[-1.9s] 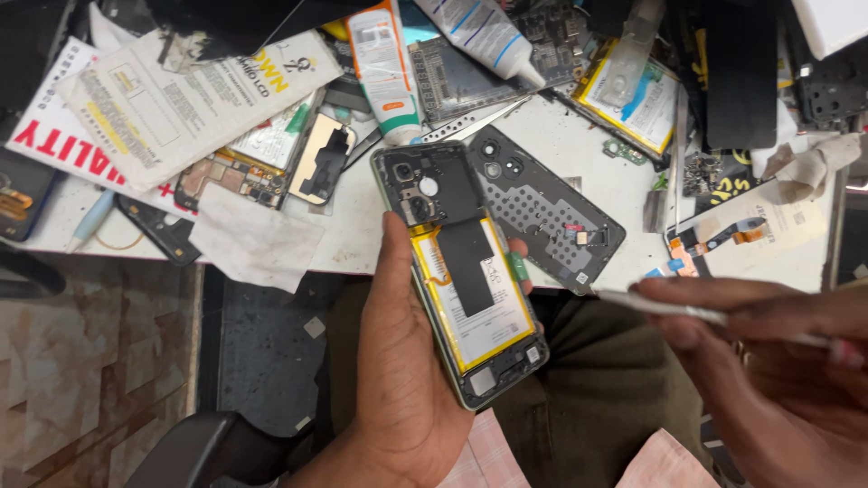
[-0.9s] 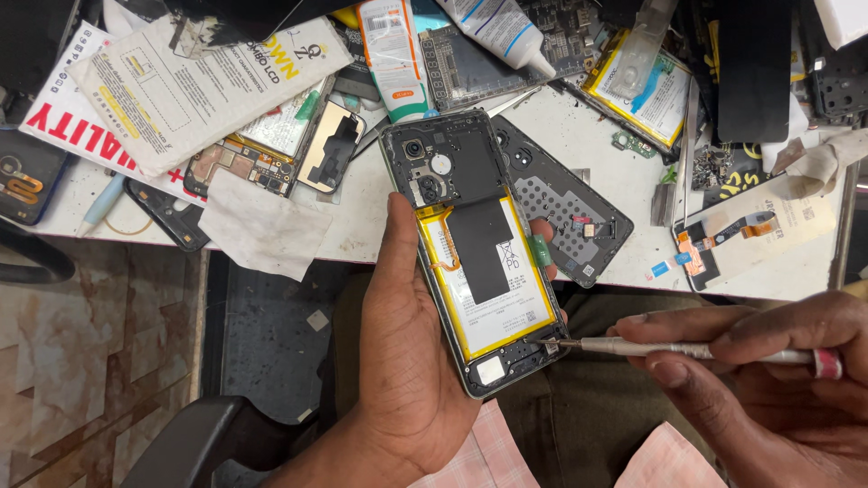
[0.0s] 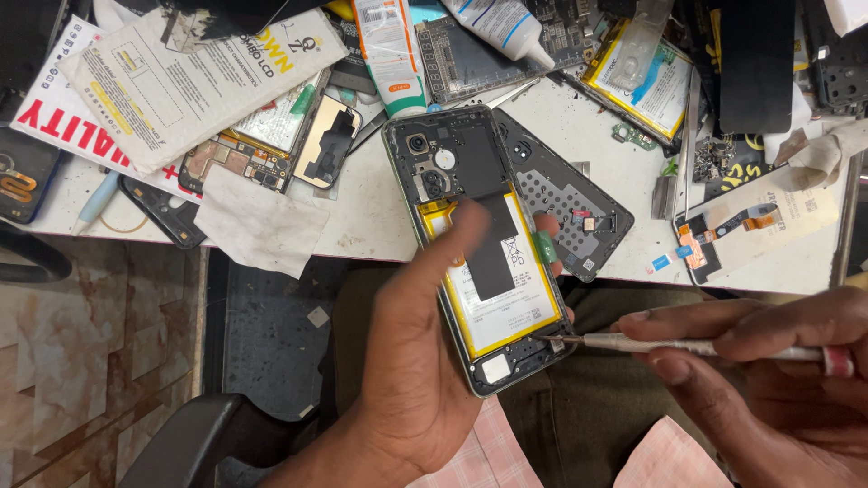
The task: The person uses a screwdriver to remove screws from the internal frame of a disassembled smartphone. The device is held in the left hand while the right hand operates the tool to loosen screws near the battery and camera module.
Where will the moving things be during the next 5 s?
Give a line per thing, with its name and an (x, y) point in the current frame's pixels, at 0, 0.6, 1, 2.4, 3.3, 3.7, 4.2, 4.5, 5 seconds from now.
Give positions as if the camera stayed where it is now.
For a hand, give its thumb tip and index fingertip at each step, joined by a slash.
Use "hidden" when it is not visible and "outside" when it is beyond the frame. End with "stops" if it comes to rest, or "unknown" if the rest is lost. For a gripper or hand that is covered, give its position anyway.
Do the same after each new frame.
opened smartphone with yellow-edged battery: (477, 249) (501, 240) (502, 243) (503, 244) (506, 249) (509, 247) (507, 251) (508, 254) (501, 258)
silver precision screwdriver with red cap: (698, 348) (713, 377) (718, 386) (723, 393) (710, 374) (720, 398) (715, 384) (714, 379) (693, 395)
left hand: (462, 226)/(520, 208) (560, 338)/(538, 205) (558, 334)/(546, 217) (563, 345)/(554, 232) (552, 344)/(548, 240) (556, 340)/(556, 241) (554, 346)/(554, 248) (554, 348)/(551, 244) (549, 341)/(538, 243)
right hand: (671, 340)/(693, 356) (725, 365)/(780, 368) (709, 377)/(787, 367) (707, 383)/(771, 371) (664, 399)/(713, 329) (651, 390)/(694, 331) (648, 382)/(705, 314) (640, 383)/(699, 313) (629, 382)/(686, 344)

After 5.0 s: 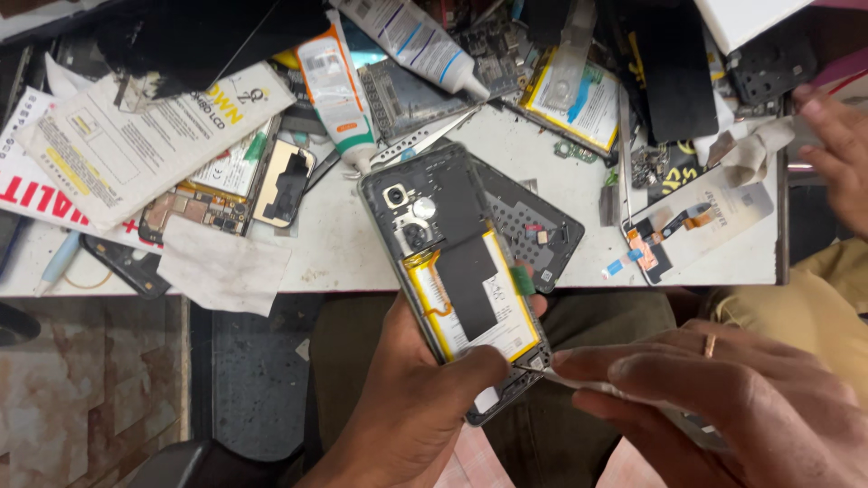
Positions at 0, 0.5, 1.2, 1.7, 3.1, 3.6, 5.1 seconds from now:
opened smartphone with yellow-edged battery: (456, 281) (408, 264) (409, 259) (413, 254) (424, 256) (449, 229) (453, 239)
silver precision screwdriver with red cap: (635, 399) (631, 276) (610, 249) (655, 275) (652, 285) (643, 365) (633, 361)
left hand: (506, 358)/(492, 262) (465, 326)/(451, 240) (459, 315)/(447, 236) (464, 308)/(449, 229) (473, 319)/(469, 231) (523, 325)/(494, 242) (512, 335)/(487, 253)
right hand: (581, 391)/(621, 351) (598, 284)/(614, 264) (600, 259)/(623, 239) (657, 265)/(696, 238) (643, 284)/(686, 252) (631, 368)/(683, 349) (589, 366)/(621, 320)

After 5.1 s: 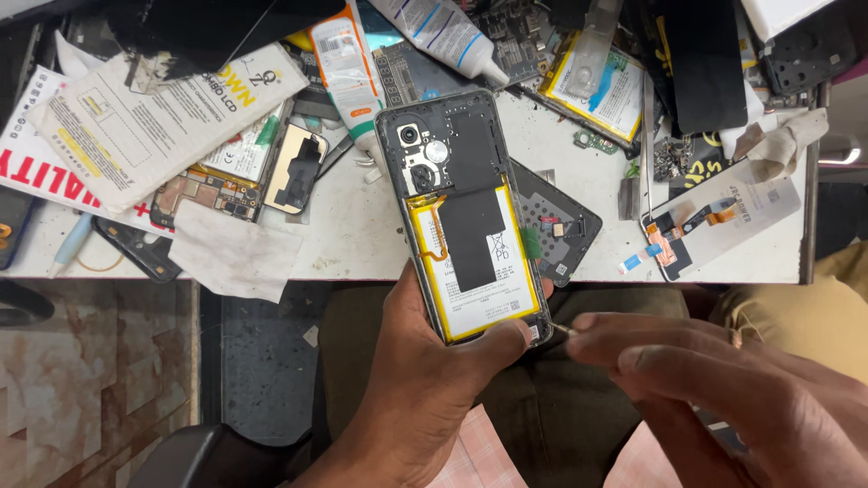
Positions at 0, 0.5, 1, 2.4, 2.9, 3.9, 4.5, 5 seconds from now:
opened smartphone with yellow-edged battery: (464, 232) (470, 234) (439, 230) (425, 217) (428, 217) (431, 219) (433, 218) (437, 223)
silver precision screwdriver with red cap: (651, 366) (658, 362) (711, 264) (670, 251) (645, 295) (639, 305) (639, 323) (639, 335)
left hand: (523, 333)/(498, 247) (520, 338)/(504, 257) (495, 320)/(476, 235) (484, 299)/(454, 211) (488, 300)/(458, 214) (491, 302)/(463, 215) (493, 303)/(466, 224) (491, 312)/(469, 228)
right hand: (603, 369)/(640, 323) (604, 372)/(639, 305) (664, 271)/(719, 256) (649, 255)/(701, 226) (637, 306)/(678, 279) (629, 317)/(672, 291) (613, 333)/(665, 311) (606, 343)/(661, 324)

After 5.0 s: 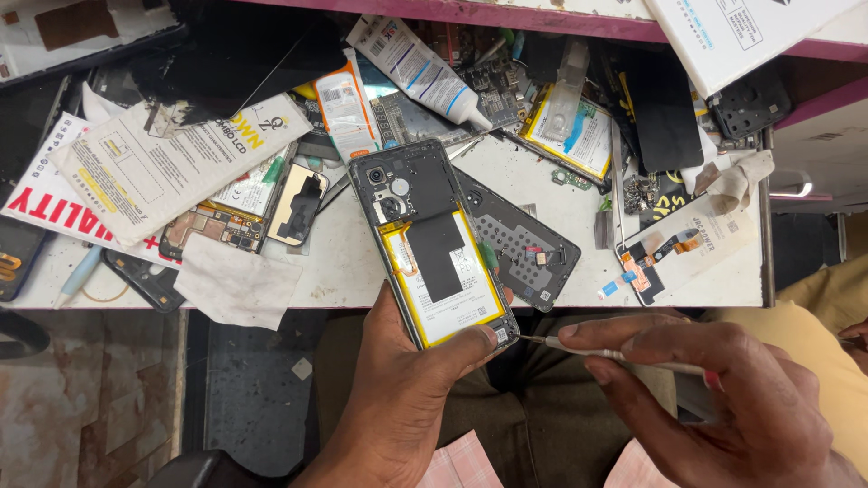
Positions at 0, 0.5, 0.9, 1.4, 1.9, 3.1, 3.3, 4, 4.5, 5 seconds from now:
opened smartphone with yellow-edged battery: (434, 256) (434, 260) (455, 255) (488, 254) (504, 262) (478, 265) (449, 261) (438, 255) (440, 257) (429, 252)
silver precision screwdriver with red cap: (621, 357) (623, 360) (643, 369) (675, 382) (680, 390) (651, 381) (649, 333) (607, 272) (608, 268) (620, 272)
left hand: (486, 339)/(463, 261) (489, 342)/(466, 261) (508, 341)/(487, 265) (539, 344)/(516, 259) (551, 355)/(535, 284) (525, 354)/(504, 276) (499, 345)/(480, 270) (487, 339)/(469, 256) (491, 334)/(465, 262) (480, 323)/(460, 248)
right hand: (593, 365)/(639, 345) (596, 366)/(640, 339) (620, 374)/(667, 351) (644, 386)/(695, 357) (643, 416)/(671, 349) (621, 403)/(641, 350) (637, 343)/(686, 332) (586, 286)/(615, 275) (581, 284)/(596, 267) (603, 279)/(637, 265)

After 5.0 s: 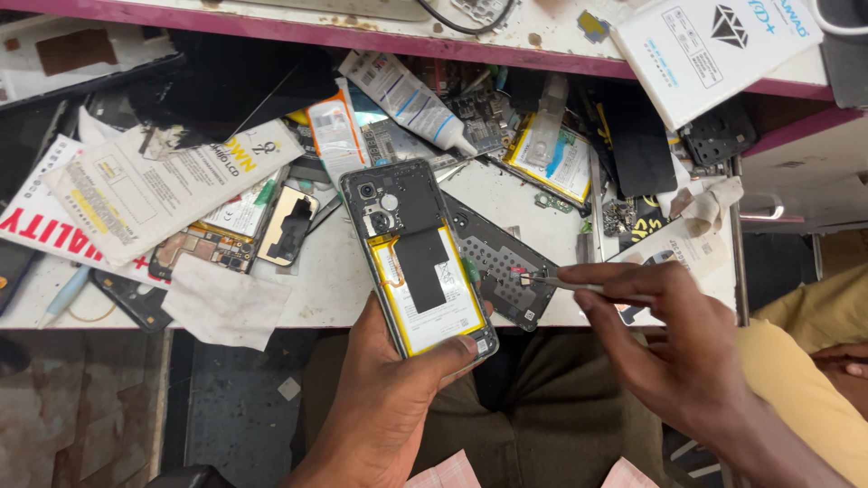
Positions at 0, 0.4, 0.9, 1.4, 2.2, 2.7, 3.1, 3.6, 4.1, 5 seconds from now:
opened smartphone with yellow-edged battery: (419, 271) (427, 259) (439, 262) (441, 264) (448, 268) (460, 283) (448, 285) (408, 278) stops
silver precision screwdriver with red cap: (604, 290) (633, 347) (614, 363) (615, 368) (610, 386) (598, 400) (587, 391) (573, 299) (553, 279) (603, 336)
left hand: (469, 341)/(449, 267) (475, 331)/(455, 252) (483, 338)/(462, 258) (484, 342)/(462, 262) (490, 352)/(475, 284) (502, 368)/(486, 298) (496, 359)/(477, 298) (458, 349)/(439, 284) (459, 348)/(442, 287) (459, 343)/(441, 277)
right hand: (588, 297)/(620, 284) (620, 348)/(673, 336) (597, 367)/(635, 349) (597, 376)/(639, 356) (571, 381)/(625, 360) (562, 412)/(587, 367) (558, 421)/(573, 365) (566, 314)/(596, 299) (551, 297)/(561, 275) (596, 340)/(636, 314)

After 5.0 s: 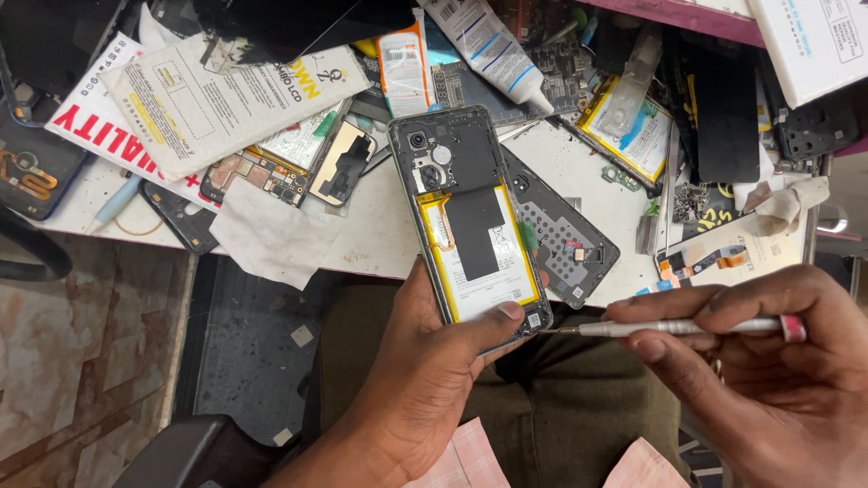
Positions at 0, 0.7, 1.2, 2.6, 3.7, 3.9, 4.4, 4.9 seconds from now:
opened smartphone with yellow-edged battery: (469, 232) (472, 233) (477, 239) (445, 226) (457, 221) (474, 226) (492, 231) (490, 232)
silver precision screwdriver with red cap: (673, 327) (654, 341) (631, 375) (624, 263) (677, 318) (650, 338) (630, 351) (621, 348)
left hand: (515, 311)/(498, 241) (516, 315)/(499, 247) (522, 324)/(509, 261) (492, 300)/(471, 226) (502, 288)/(481, 225) (516, 298)/(496, 230) (528, 305)/(517, 243) (528, 308)/(517, 244)
right hand: (662, 329)/(718, 308) (628, 346)/(678, 326) (603, 403)/(632, 341) (612, 273)/(638, 265) (654, 309)/(672, 309) (649, 343)/(697, 322) (623, 351)/(661, 339) (617, 352)/(653, 339)

